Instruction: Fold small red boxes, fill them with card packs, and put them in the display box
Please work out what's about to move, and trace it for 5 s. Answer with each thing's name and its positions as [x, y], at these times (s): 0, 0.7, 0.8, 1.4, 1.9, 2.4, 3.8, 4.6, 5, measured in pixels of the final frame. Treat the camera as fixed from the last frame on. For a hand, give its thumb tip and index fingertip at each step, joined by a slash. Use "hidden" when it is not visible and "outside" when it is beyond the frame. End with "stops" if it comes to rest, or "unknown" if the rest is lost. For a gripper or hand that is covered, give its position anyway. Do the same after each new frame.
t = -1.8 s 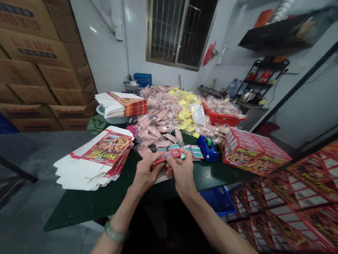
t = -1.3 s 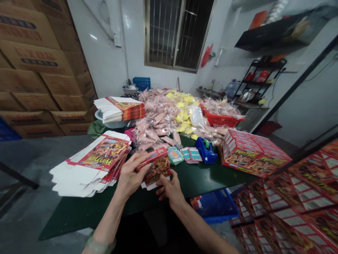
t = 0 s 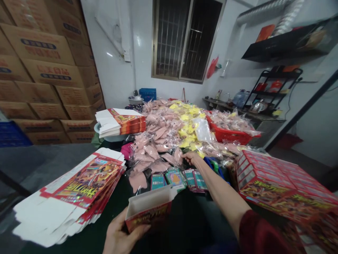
small red printed box: [150, 212] [156, 212] [156, 211] [158, 222] [149, 221] [120, 224] [119, 225] [120, 226] [123, 225]
pink toy in clear wrapper: [178, 156] [187, 154] [196, 172] [163, 206] hidden hidden hidden hidden hidden
left hand: [147, 224]/[141, 222] [156, 211]/[146, 200] [157, 208]/[149, 199] [159, 221]/[149, 210] [155, 224]/[145, 213] [129, 230]/[117, 228] [125, 231]/[115, 223] [125, 233]/[113, 224] [128, 232]/[119, 223]
right hand: [182, 153]/[183, 155] [187, 146]/[188, 146] [193, 162]/[196, 156] [169, 201]/[173, 199] [146, 239]/[144, 217] [186, 200]/[179, 195] [158, 196]/[160, 192] [160, 193]/[160, 199] [167, 187]/[164, 188]

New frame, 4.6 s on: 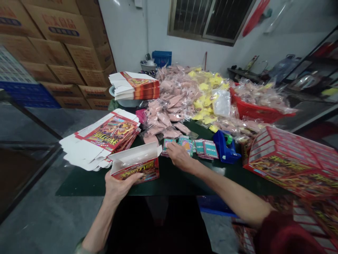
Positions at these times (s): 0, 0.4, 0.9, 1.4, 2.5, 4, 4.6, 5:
small red printed box: [136, 167] [138, 166] [142, 165] [145, 166] [158, 170] [158, 175] [155, 168] [156, 163]
teal card pack: [168, 145] [170, 145] [134, 150] hidden hidden hidden hidden hidden
left hand: [140, 172]/[131, 165] [143, 171]/[135, 165] [144, 172]/[141, 162] [144, 175]/[142, 159] [141, 162]/[148, 158] [155, 184]/[150, 174] [156, 169]/[151, 164] [156, 166]/[149, 160]
right hand: [169, 152]/[168, 156] [176, 146]/[174, 148] [168, 150]/[156, 152] [159, 150]/[137, 149] [177, 160]/[172, 156] [175, 182]/[173, 172] [205, 167]/[210, 154] [239, 143]/[237, 146]

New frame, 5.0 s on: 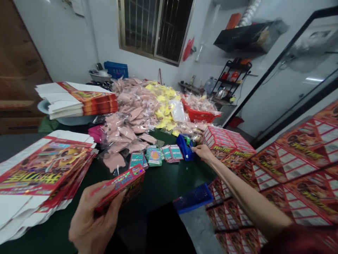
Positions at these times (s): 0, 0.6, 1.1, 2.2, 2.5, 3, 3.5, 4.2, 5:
small red printed box: [123, 188] [121, 188] [120, 192] [114, 198] [114, 199] [112, 202] [114, 205] [118, 197] [121, 201]
strip of clear tape: hidden [190, 156] [180, 174] [129, 184] [129, 191] [128, 185] hidden hidden hidden
left hand: [123, 192]/[113, 188] [123, 191]/[113, 187] [119, 194]/[114, 190] [116, 197]/[115, 184] [118, 196]/[110, 182] [118, 198]/[110, 187] [120, 201]/[114, 190] [118, 196]/[127, 181] [102, 201]/[107, 179]
right hand: [195, 143]/[195, 146] [195, 151]/[194, 151] [173, 173]/[173, 179] [124, 186]/[136, 172] [130, 190]/[140, 180] [126, 189]/[137, 185] [126, 194]/[135, 187] [126, 195]/[142, 185] [155, 197]/[154, 175]

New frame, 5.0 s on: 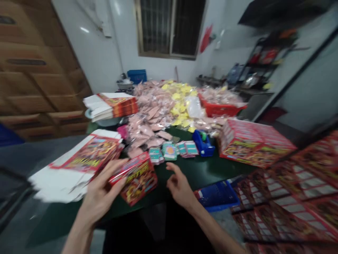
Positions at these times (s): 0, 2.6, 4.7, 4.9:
small red printed box: [136, 179] [152, 154] stops
stack of red boxes: [254, 145] [215, 187] [201, 164] [201, 164]
clear plastic bag: hidden [213, 105] [197, 103] [195, 104]
right hand: [168, 184]/[167, 165] [241, 190]/[217, 164] [205, 100]/[201, 101] [196, 110]/[197, 111]

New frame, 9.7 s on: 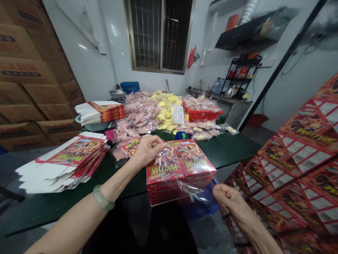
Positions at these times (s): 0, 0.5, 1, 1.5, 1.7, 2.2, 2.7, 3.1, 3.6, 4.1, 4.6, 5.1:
clear plastic bag: [190, 182] [168, 165] [157, 158] [152, 159] [153, 158] [154, 159] [153, 158] [151, 160] [157, 166] [165, 158] [163, 166] [168, 157]
left hand: [169, 144]/[161, 150] [169, 148]/[162, 155] [146, 145]/[147, 146] [141, 141]/[141, 139] [135, 148]/[138, 155] [146, 145]/[150, 153] [147, 145]/[148, 154] [146, 145]/[149, 150] [153, 149]/[158, 156] [155, 152]/[158, 159] [158, 153]/[161, 162] [158, 155]/[161, 160]
right hand: [216, 191]/[219, 197] [163, 151]/[165, 150] [151, 146]/[154, 148] [160, 142]/[155, 143] [163, 147]/[156, 147] [164, 150]/[157, 148] [164, 149]/[157, 149] [157, 150]/[154, 144] [156, 147]/[156, 153] [164, 141]/[164, 146] [162, 152]/[163, 157] [166, 141]/[167, 146]

